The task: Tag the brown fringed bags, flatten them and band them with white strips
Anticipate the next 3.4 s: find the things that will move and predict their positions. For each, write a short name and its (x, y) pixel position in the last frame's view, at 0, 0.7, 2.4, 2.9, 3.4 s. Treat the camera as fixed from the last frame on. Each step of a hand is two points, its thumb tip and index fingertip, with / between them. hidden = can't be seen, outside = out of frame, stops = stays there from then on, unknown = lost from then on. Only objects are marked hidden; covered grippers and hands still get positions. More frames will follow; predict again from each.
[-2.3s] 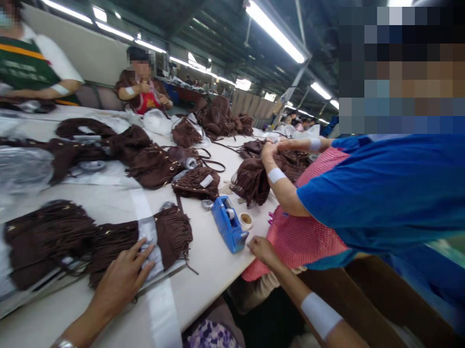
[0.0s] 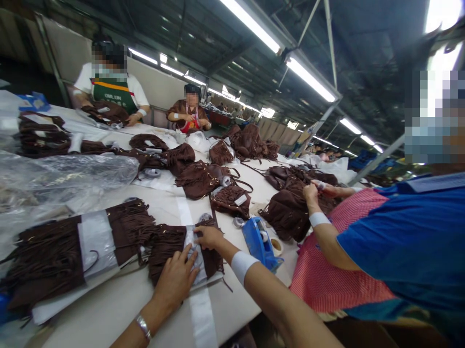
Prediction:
brown fringed bag with white band: (185, 251) (189, 253) (211, 244) (236, 251) (115, 202)
left hand: (194, 267)/(198, 253) (196, 268)/(198, 253) (201, 252)/(199, 244) (215, 270)/(215, 245) (2, 221)/(33, 212)

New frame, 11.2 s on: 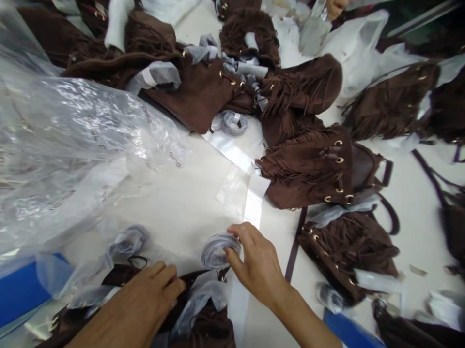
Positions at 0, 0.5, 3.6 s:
brown fringed bag with white band: (182, 317) (186, 315) (149, 303)
left hand: (163, 302)/(184, 298) (158, 310)/(181, 296) (97, 301)/(112, 300)
right hand: (231, 249)/(227, 234) (190, 266)/(185, 254) (131, 273)/(126, 269)

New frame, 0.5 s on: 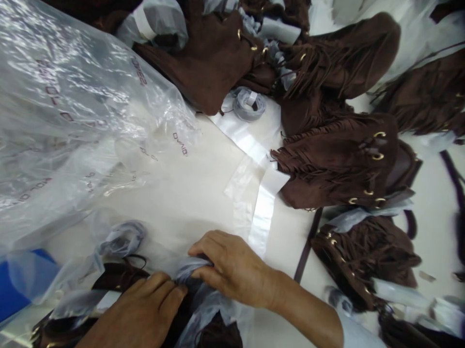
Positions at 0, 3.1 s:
brown fringed bag with white band: (190, 324) (148, 309)
left hand: (159, 316)/(184, 298) (87, 310)/(105, 307)
right hand: (196, 275)/(191, 259) (126, 278)/(120, 273)

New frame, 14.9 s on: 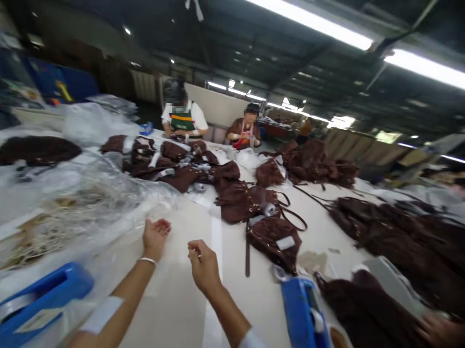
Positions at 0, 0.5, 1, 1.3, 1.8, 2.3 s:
left hand: (150, 219)/(157, 219) (144, 218)/(156, 218) (160, 258)/(162, 249) (169, 286)/(170, 271) outside outside
right hand: (191, 253)/(185, 249) (167, 254)/(160, 249) (181, 261)/(173, 257) (218, 310)/(212, 310) outside/(220, 339) outside

